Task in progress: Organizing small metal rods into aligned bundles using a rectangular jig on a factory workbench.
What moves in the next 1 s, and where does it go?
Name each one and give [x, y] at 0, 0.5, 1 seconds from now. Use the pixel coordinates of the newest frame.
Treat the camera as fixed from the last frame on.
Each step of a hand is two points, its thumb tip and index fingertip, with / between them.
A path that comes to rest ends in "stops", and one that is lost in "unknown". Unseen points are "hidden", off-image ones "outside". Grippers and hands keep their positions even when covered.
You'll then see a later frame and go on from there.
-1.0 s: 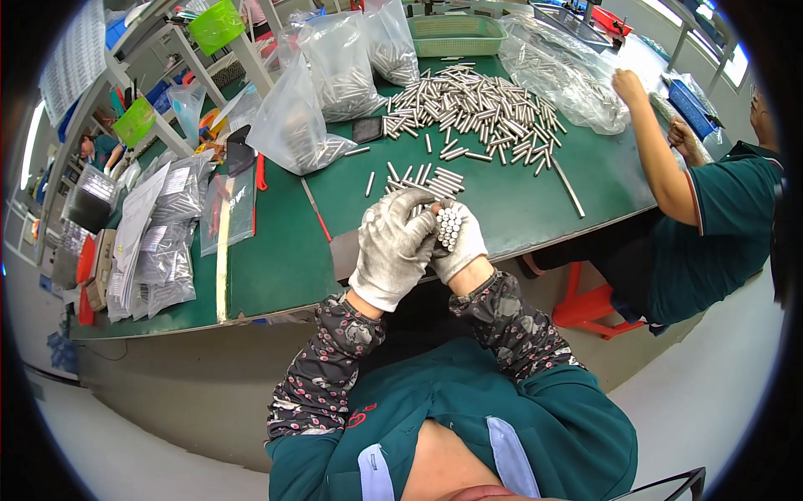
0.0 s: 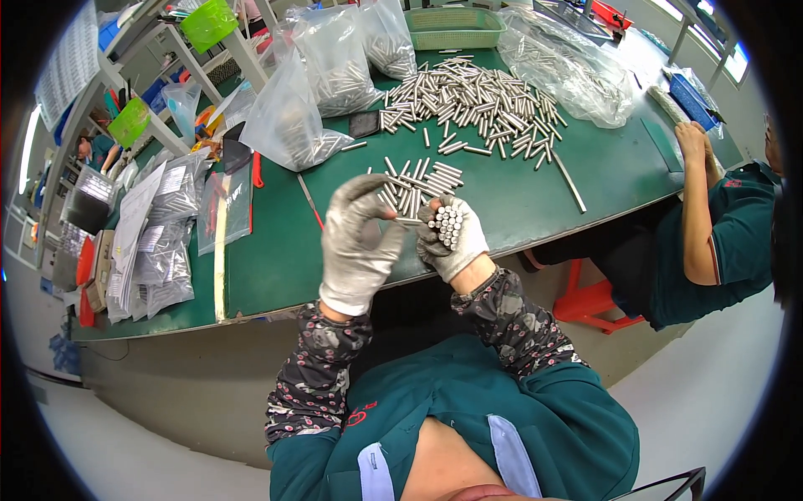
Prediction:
single short metal rod: [408, 222] [334, 247] [283, 265]
left hand: [395, 226]/[389, 212] [294, 257]/[294, 245] [374, 274]/[343, 219]
right hand: [442, 197]/[436, 205] [439, 192]/[436, 206] [349, 222]/[353, 221]

